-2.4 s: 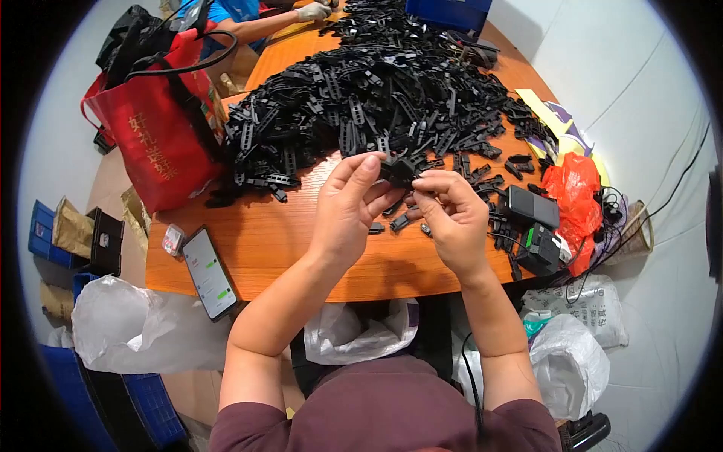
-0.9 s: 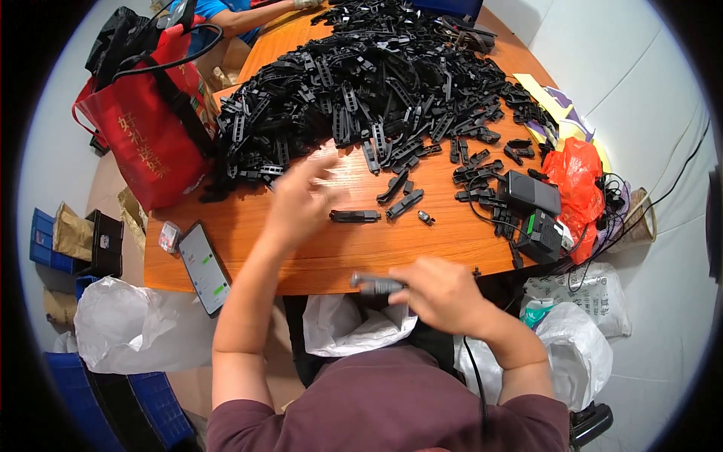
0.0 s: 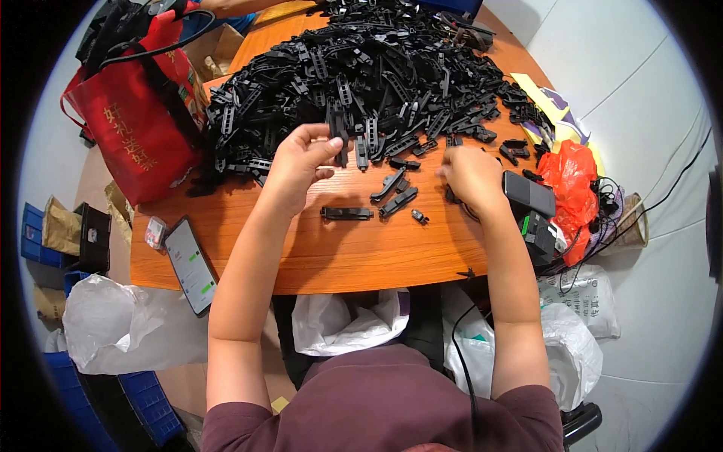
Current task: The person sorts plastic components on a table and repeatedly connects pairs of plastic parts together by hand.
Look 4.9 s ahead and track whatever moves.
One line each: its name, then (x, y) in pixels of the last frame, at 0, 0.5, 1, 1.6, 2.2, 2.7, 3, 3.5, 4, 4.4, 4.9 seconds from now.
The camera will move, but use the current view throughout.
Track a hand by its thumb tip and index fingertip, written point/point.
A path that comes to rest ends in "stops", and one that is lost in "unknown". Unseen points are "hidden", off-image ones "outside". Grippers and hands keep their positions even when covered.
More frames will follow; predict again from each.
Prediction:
long black plastic part: (339, 140) (353, 145) (369, 176) (374, 194) hidden hidden hidden hidden hidden hidden hidden
short black plastic clip: hidden (386, 177) (376, 187) (385, 203) hidden hidden hidden hidden hidden hidden hidden
long black plastic part: hidden hidden hidden hidden hidden (325, 139) (380, 172) (391, 190) (383, 300) hidden hidden
short black plastic clip: hidden hidden hidden hidden (407, 164) (389, 162) (374, 188) (401, 197) (394, 303) hidden hidden
long black plastic part: hidden hidden hidden hidden hidden hidden hidden hidden hidden (335, 158) (352, 152)
left hand: (339, 138)/(335, 130) (353, 154)/(352, 127) (377, 198)/(372, 159) (368, 212)/(381, 169) (291, 138)/(280, 134) (322, 131)/(329, 124) (372, 173)/(383, 162) (376, 209)/(383, 177) (317, 188)/(321, 178) (334, 174)/(320, 156) (355, 142)/(345, 144)
right hand: (449, 172)/(449, 164) (396, 183)/(375, 161) (386, 197)/(392, 174) (383, 222)/(398, 190) (414, 170)/(418, 162) (402, 169)/(395, 156) (395, 197)/(389, 185) (399, 200)/(404, 168) (393, 302)/(393, 280) (415, 151)/(413, 142) (432, 166)/(434, 146)

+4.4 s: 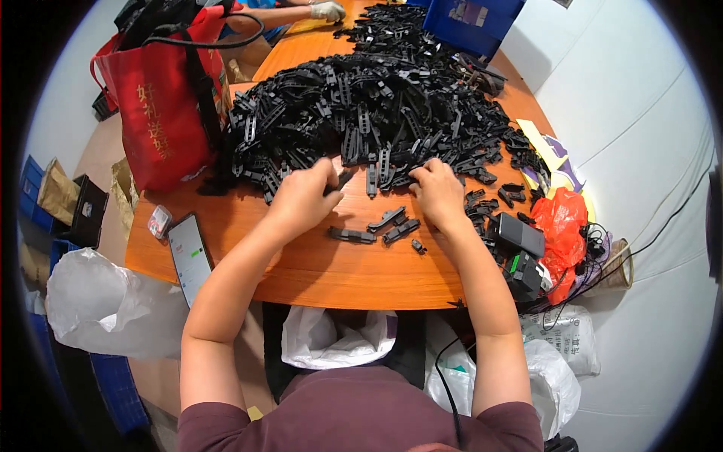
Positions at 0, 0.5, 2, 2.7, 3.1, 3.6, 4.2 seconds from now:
long black plastic part: (341, 181) (359, 177) (396, 196) (401, 223) (378, 309) hidden hidden
short black plastic clip: hidden (433, 193) (399, 207) (408, 229) (386, 314) hidden hidden
long black plastic part: hidden hidden hidden hidden hidden (355, 171) (399, 193)
short black plastic clip: hidden hidden hidden hidden (412, 192) (410, 196) (404, 214)
left hand: (338, 196)/(327, 177) (363, 168)/(353, 169) (385, 222)/(390, 181) (393, 235)/(402, 205) (387, 206)/(383, 191) (349, 181)/(342, 174) (382, 178)/(400, 168)
right hand: (415, 183)/(415, 175) (430, 199)/(433, 181) (400, 222)/(407, 205) (405, 235)/(414, 212) (385, 325)/(390, 305) (420, 196)/(413, 184) (406, 218)/(413, 201)

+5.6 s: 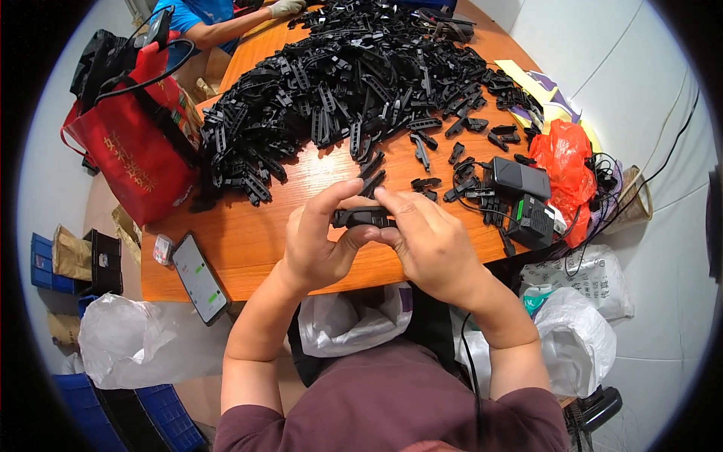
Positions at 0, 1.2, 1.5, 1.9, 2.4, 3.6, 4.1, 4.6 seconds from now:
long black plastic part: (363, 216) (367, 286) hidden hidden hidden hidden hidden hidden
short black plastic clip: (373, 220) (377, 290) hidden hidden hidden hidden hidden hidden
long black plastic part: (356, 138) (356, 138) (355, 141) (338, 165) (346, 180) hidden hidden hidden
short black plastic clip: hidden hidden hidden (387, 178) (393, 193) hidden hidden hidden
long black plastic part: hidden hidden hidden hidden hidden (372, 143) (348, 141) (375, 167)
short black plastic clip: hidden hidden hidden hidden hidden (406, 209) (406, 194) (376, 180)
left hand: (376, 230)/(356, 179) (338, 165)/(336, 159) (358, 136)/(345, 136) (361, 158)/(370, 160) (388, 211)/(384, 175) (369, 144)/(364, 142) (340, 156)/(331, 149) (370, 183)/(372, 160)
right hand: (378, 234)/(382, 195) (381, 302)/(385, 280) (414, 216)/(409, 213) (401, 181)/(398, 167) (400, 197)/(398, 179) (411, 194)/(407, 187) (418, 193)/(418, 186) (385, 185)/(377, 167)

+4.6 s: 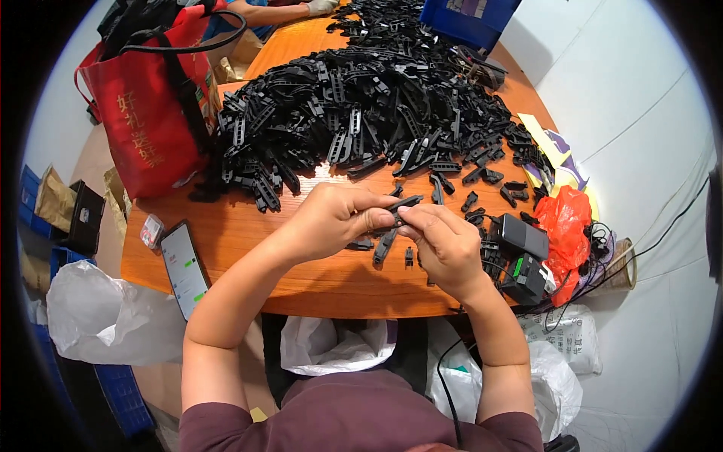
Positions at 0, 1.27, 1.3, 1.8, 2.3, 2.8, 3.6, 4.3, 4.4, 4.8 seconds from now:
long black plastic part: hidden (371, 161) (371, 160) (369, 171) (414, 222) (407, 241) hidden hidden hidden hidden
short black plastic clip: hidden (438, 233) (438, 233) (443, 224) (411, 235) (416, 247) hidden hidden hidden hidden
long black plastic part: hidden hidden hidden hidden hidden hidden (326, 146) (394, 232) (398, 235) (400, 249)
short black plastic clip: (436, 274) (436, 274) (436, 274) (436, 274) hidden hidden (431, 272) (407, 249) (408, 252) (406, 260)
left hand: (392, 222)/(397, 198) (361, 160)/(356, 155) (361, 161)/(356, 157) (377, 176)/(365, 173) (398, 233)/(407, 211) (389, 253)/(401, 226) (328, 145)/(318, 146) (389, 246)/(401, 211) (386, 247)/(400, 214) (395, 274)/(395, 233)
right hand: (406, 226)/(404, 208) (423, 257)/(427, 251) (421, 256)/(425, 250) (441, 227)/(444, 212) (412, 243)/(417, 237) (416, 252)/(421, 227) (439, 287)/(429, 274) (407, 264)/(418, 244) (407, 267)/(416, 250) (401, 277)/(415, 259)

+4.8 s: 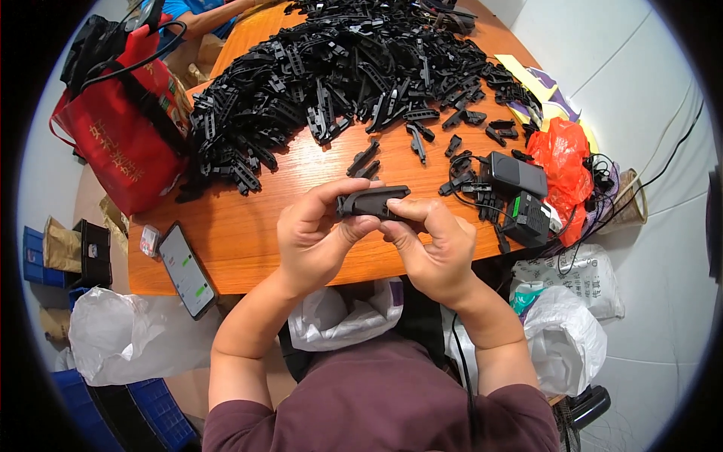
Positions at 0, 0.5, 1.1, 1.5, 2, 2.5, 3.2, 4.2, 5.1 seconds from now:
long black plastic part: (373, 198) (369, 214) hidden hidden hidden hidden hidden hidden hidden
short black plastic clip: (378, 208) (377, 224) hidden hidden hidden hidden hidden hidden hidden
long black plastic part: hidden hidden (329, 114) (345, 130) (324, 132) (325, 136) (322, 141) (336, 161) (344, 139)
long black plastic part: (368, 200) (368, 200) (368, 200) (368, 200) (364, 210) (345, 239) stops
bunch of black plastic parts: hidden hidden hidden hidden hidden hidden (455, 67) (458, 71) (435, 139)
left hand: (372, 225)/(364, 183) (356, 212)/(361, 178) (348, 138)/(338, 132) (338, 136)/(328, 128) (331, 139)/(319, 123) (326, 128)/(321, 138) (317, 131)/(314, 140) (329, 156)/(321, 163) (339, 142)/(334, 150)
right hand: (380, 228)/(391, 206) (383, 242)/(392, 214) (429, 195)/(430, 191) (412, 197)/(410, 189) (362, 190)/(366, 180) (417, 209)/(420, 175) (466, 116)/(471, 101) (439, 30)/(457, 41) (428, 92)/(432, 89)

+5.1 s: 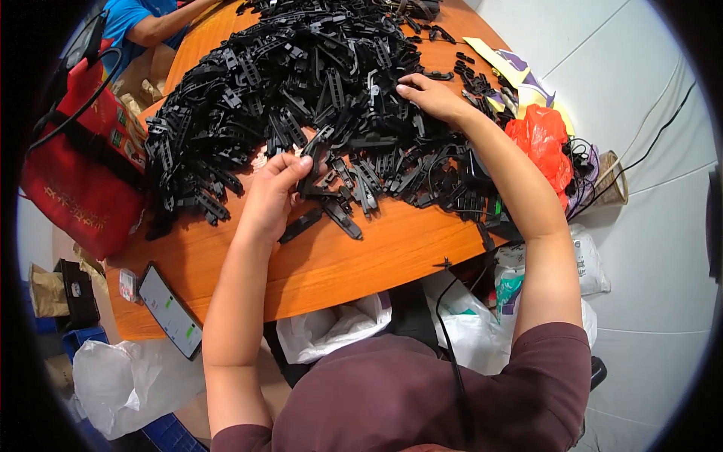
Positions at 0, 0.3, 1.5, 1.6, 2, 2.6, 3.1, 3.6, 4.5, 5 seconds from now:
long black plastic part: (312, 153) (298, 165) (336, 164) (331, 163) (341, 163) (340, 181) (348, 186) (343, 216) (352, 315) hidden
short black plastic clip: hidden hidden hidden hidden hidden hidden (373, 199) (352, 226) (361, 317) hidden
long black plastic part: (342, 219) (342, 219) (342, 219) (342, 219) (342, 219) (342, 219) (342, 219) (342, 219) (342, 219) (302, 241)
bunch of black plastic parts: (407, 136) (378, 155) (381, 175) stops
short black plastic clip: hidden hidden (386, 196) (374, 242) hidden hidden hidden hidden hidden hidden
left hand: (306, 157)/(302, 166) (296, 152)/(294, 153) (330, 153)/(334, 140) (316, 157)/(322, 144) (335, 148)/(339, 139) (333, 173)/(344, 162) (341, 188)/(346, 161) (341, 241)/(320, 217) (315, 240)/(319, 211) (297, 251)/(295, 248)
right hand: (397, 87)/(400, 82) (376, 112)/(376, 96) (387, 180)/(374, 154) (376, 229)/(366, 207) (344, 322)/(343, 314) (403, 230)/(394, 195) (391, 204)/(393, 182) (357, 234)/(373, 226) (365, 321)/(363, 299) (381, 326)/(381, 322)

